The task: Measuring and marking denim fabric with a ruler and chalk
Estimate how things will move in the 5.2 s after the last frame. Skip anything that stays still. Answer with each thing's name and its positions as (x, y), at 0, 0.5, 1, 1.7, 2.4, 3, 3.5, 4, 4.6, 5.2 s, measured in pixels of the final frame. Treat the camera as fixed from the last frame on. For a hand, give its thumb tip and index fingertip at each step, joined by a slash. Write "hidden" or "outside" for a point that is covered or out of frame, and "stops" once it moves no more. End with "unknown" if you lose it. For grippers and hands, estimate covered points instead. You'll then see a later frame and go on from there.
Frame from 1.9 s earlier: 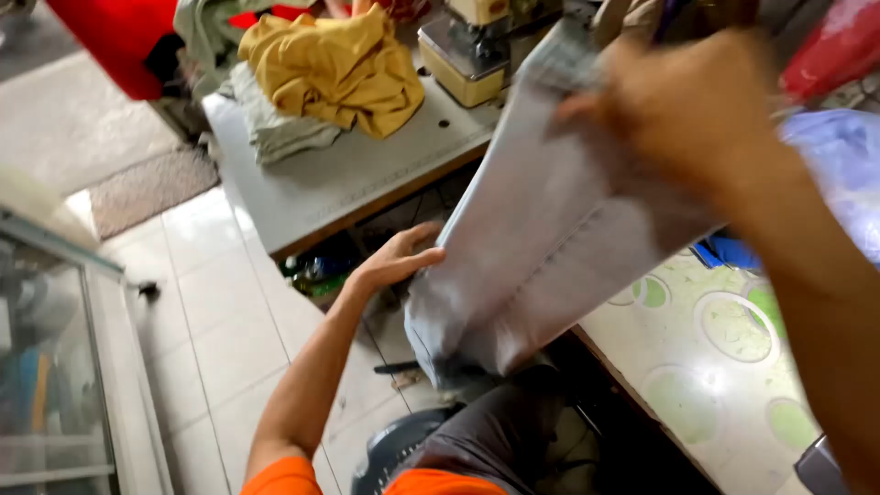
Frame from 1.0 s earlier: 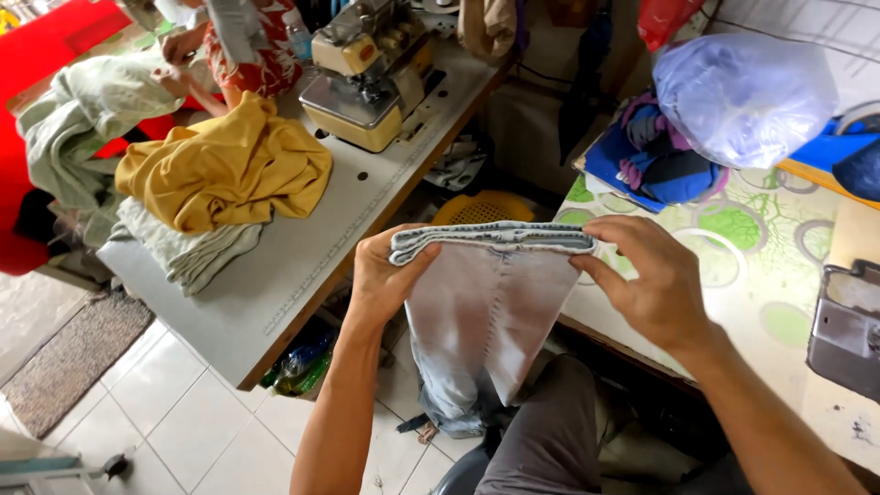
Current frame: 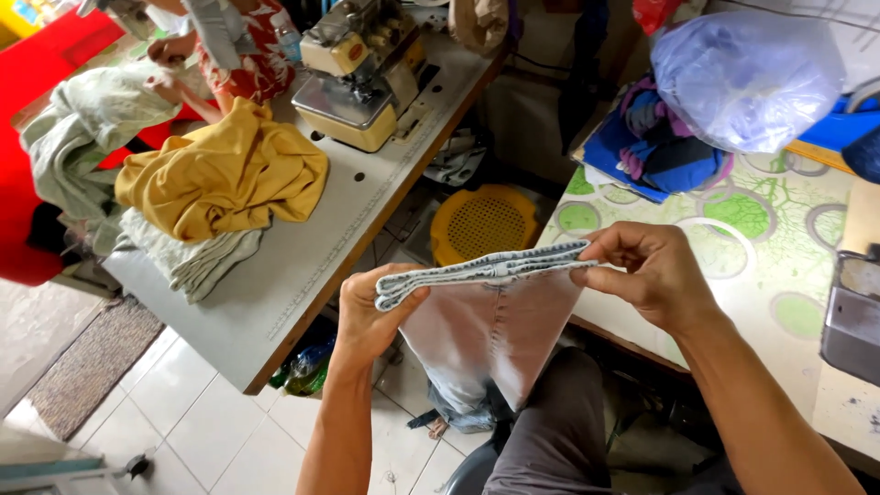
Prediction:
light blue denim jeans: (478, 330) (460, 329) (455, 331) (457, 322) (442, 298) (464, 326) (464, 331) (472, 325) stops
left hand: (437, 289)/(433, 278) (381, 271)/(384, 251) (372, 271)/(371, 249) (371, 257)/(366, 245) (333, 257)/(315, 236) (370, 287)/(356, 258) (375, 286)/(375, 273) (393, 269)/(396, 262) (407, 278)/(410, 269) (410, 280)/(412, 271)
right hand: (577, 278)/(583, 260) (556, 254)/(568, 242) (556, 241)/(563, 230) (543, 244)/(549, 231) (587, 243)/(619, 234) (555, 285)/(578, 253) (560, 295)/(584, 263) (574, 286)/(601, 266) (526, 293)/(528, 294) (528, 286)/(515, 281)

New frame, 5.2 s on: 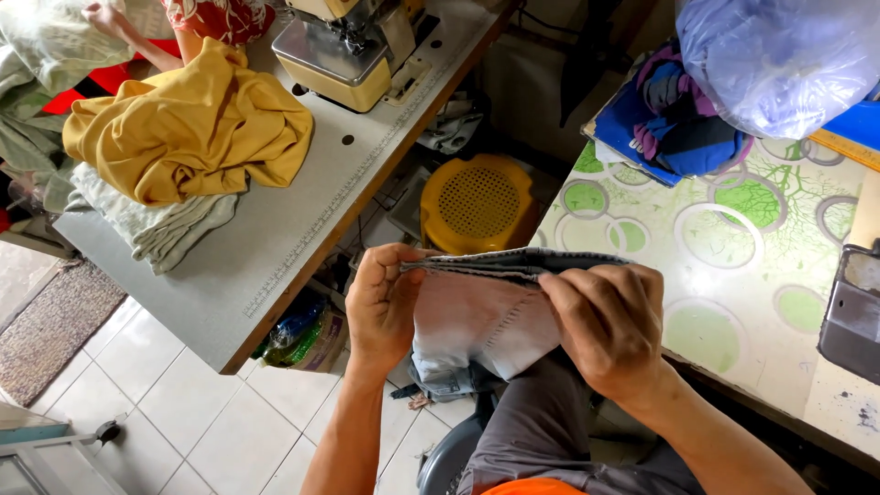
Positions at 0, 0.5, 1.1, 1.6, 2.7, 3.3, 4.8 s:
light blue denim jeans: (484, 319) (480, 321) (480, 321) (481, 325) (481, 341) (485, 342) (483, 350)
left hand: (417, 267)/(418, 256) (413, 271)/(414, 259) (420, 283)/(422, 271) (424, 293)/(426, 280) (516, 266)/(514, 275) (513, 269)/(516, 276) (498, 289)/(487, 283)
right hand: (553, 282)/(541, 276) (548, 292)/(551, 285) (549, 292)/(544, 268) (553, 289)/(562, 272) (542, 297)/(540, 286) (544, 290)/(544, 283) (530, 274)/(530, 282)

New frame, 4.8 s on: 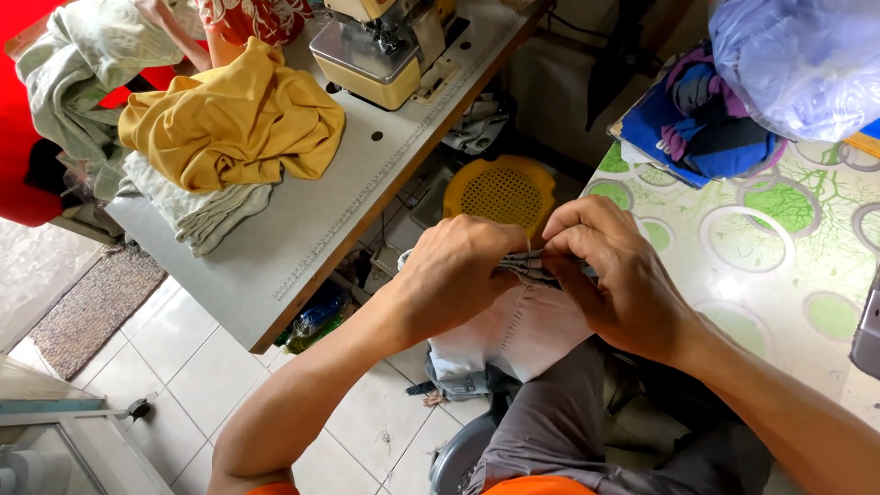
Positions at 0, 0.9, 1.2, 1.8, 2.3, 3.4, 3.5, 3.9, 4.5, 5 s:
light blue denim jeans: (502, 327) (492, 325) (492, 324) (499, 330) (511, 331) (518, 325) stops
left hand: (518, 271)/(508, 265) (515, 272)/(514, 261) (512, 272)/(517, 263) (520, 287)/(523, 277) (513, 287)/(518, 270) (515, 273)/(495, 275) (512, 264)/(495, 269) (522, 305)/(519, 258) (533, 279)/(509, 265) (524, 277)/(516, 256)
right hand: (550, 254)/(550, 264) (540, 270)/(545, 271) (540, 267)/(545, 266) (530, 291)/(546, 280) (549, 291)/(556, 280) (558, 287)/(565, 273) stops

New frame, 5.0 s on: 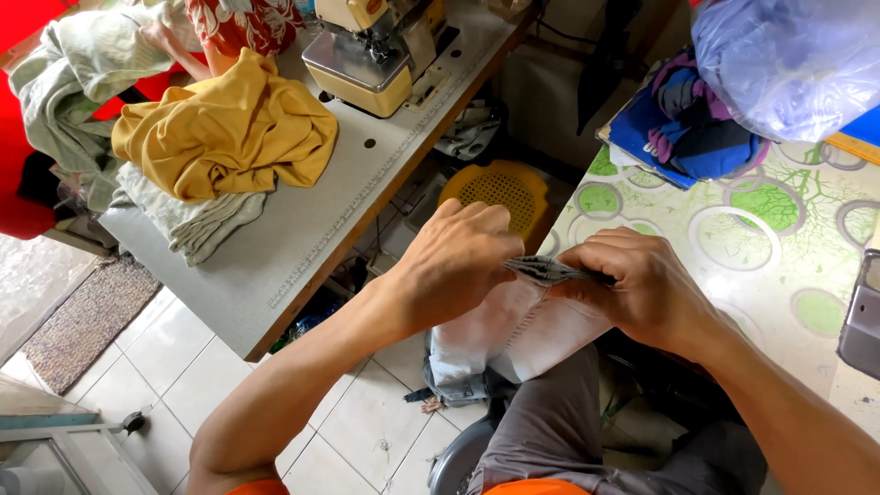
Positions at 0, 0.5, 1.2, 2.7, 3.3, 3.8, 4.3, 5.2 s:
light blue denim jeans: (509, 327) (560, 375) (755, 394) (704, 349) (700, 342) (697, 342) (664, 336) (676, 344)
left hand: (514, 279)/(505, 259) (548, 345)/(558, 330) (785, 358)/(746, 333) (733, 286)/(698, 269) (726, 282)/(691, 265) (724, 278)/(686, 265) (710, 271)/(704, 280) (734, 282)/(711, 288)
right hand: (552, 286)/(558, 276) (611, 371)/(627, 365) outside outside outside outside outside (773, 331)/(778, 330)

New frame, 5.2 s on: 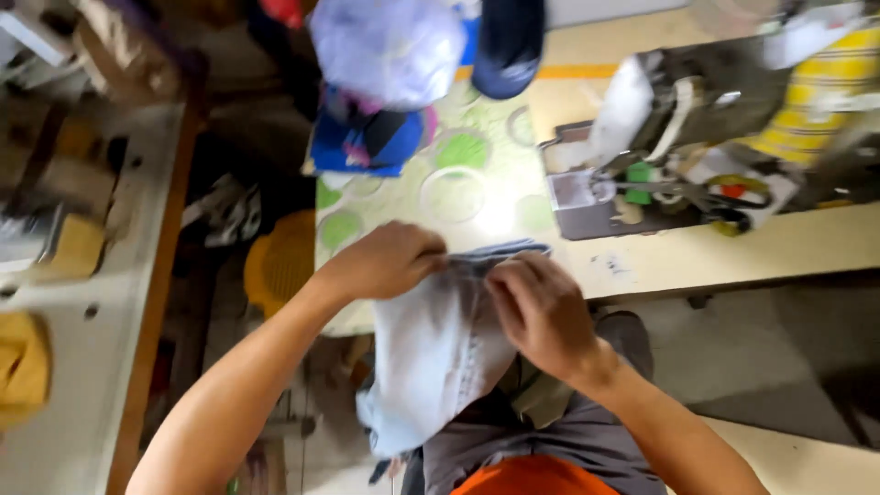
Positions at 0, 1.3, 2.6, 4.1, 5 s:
light blue denim jeans: (437, 344) (456, 321) (433, 342) (399, 381) (396, 389)
left hand: (445, 263)/(442, 270) (442, 259)/(421, 278) (432, 269)/(427, 277) (412, 312)/(413, 300) (408, 312)/(413, 303)
right hand: (491, 283)/(492, 282) outside unknown

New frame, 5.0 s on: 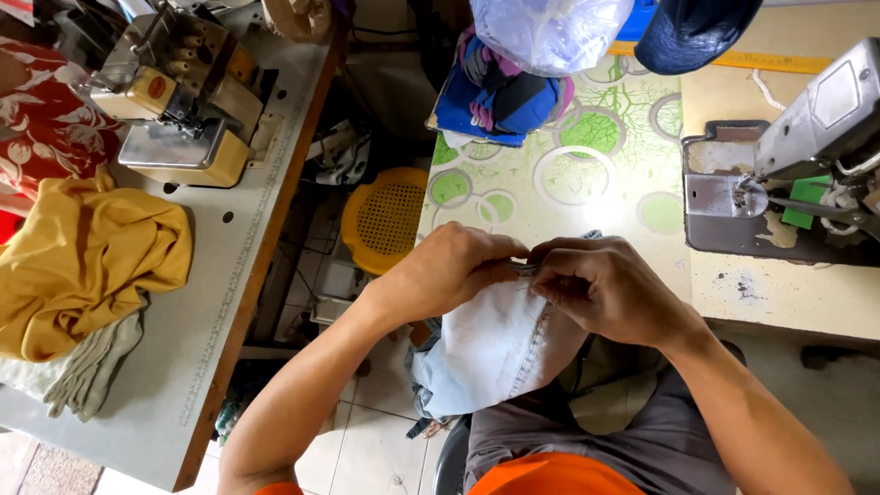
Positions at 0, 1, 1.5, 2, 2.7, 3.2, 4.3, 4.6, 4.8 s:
light blue denim jeans: (495, 341) (481, 338) (478, 342) (478, 332) (479, 326) (481, 328) (484, 333) (481, 344) (474, 344)
left hand: (523, 271)/(527, 265) (501, 259)/(506, 264) (490, 258)/(481, 268) (496, 258)/(505, 255) (488, 274)/(504, 253) (494, 279)/(507, 261) (438, 295)/(455, 294) (429, 315)/(447, 316) (418, 310)/(439, 305)
right hand: (535, 285)/(538, 291) (516, 276)/(519, 281) (497, 268)/(501, 275) (507, 267)/(502, 271) (513, 268)/(510, 269) (514, 282)/(515, 278) (556, 296)/(567, 272) (552, 312)/(566, 300) (557, 310)/(566, 296)

